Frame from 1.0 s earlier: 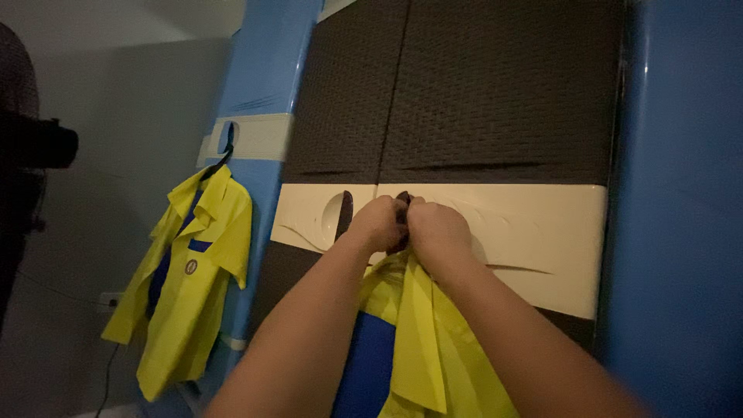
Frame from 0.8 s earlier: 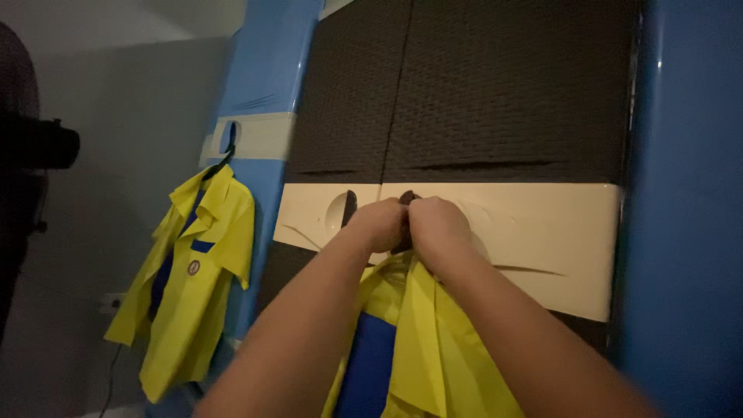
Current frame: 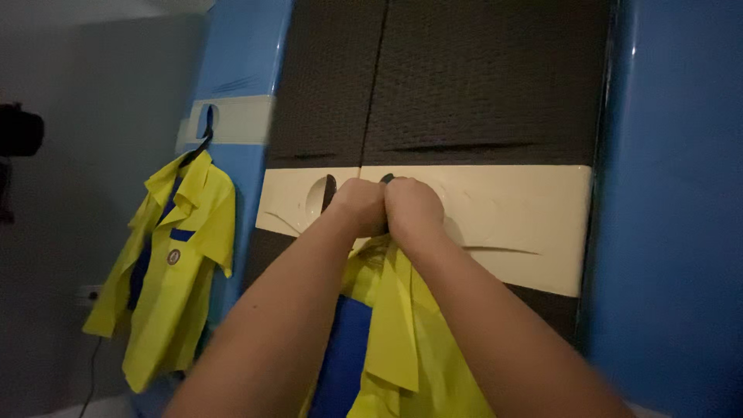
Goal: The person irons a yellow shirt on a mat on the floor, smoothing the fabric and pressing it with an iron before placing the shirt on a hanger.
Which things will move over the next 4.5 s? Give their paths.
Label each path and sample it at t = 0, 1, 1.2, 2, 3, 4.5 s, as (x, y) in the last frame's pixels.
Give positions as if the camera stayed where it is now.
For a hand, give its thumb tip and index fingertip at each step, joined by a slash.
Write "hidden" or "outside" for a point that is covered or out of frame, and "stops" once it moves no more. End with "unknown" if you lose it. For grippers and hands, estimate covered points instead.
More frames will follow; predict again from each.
yellow and blue shirt on a cream hanger: (389, 334) (384, 347) (387, 353) (393, 380) stops
left hand: (378, 217)/(373, 216) (385, 231)/(385, 211) (391, 236)/(382, 218) (285, 223)/(282, 158) (191, 268)/(162, 204) (182, 277)/(152, 210)
right hand: (403, 205)/(399, 202) (402, 224)/(404, 216) (399, 218)/(403, 206) (283, 220)/(303, 167) (214, 249)/(242, 200) (201, 252)/(229, 198)

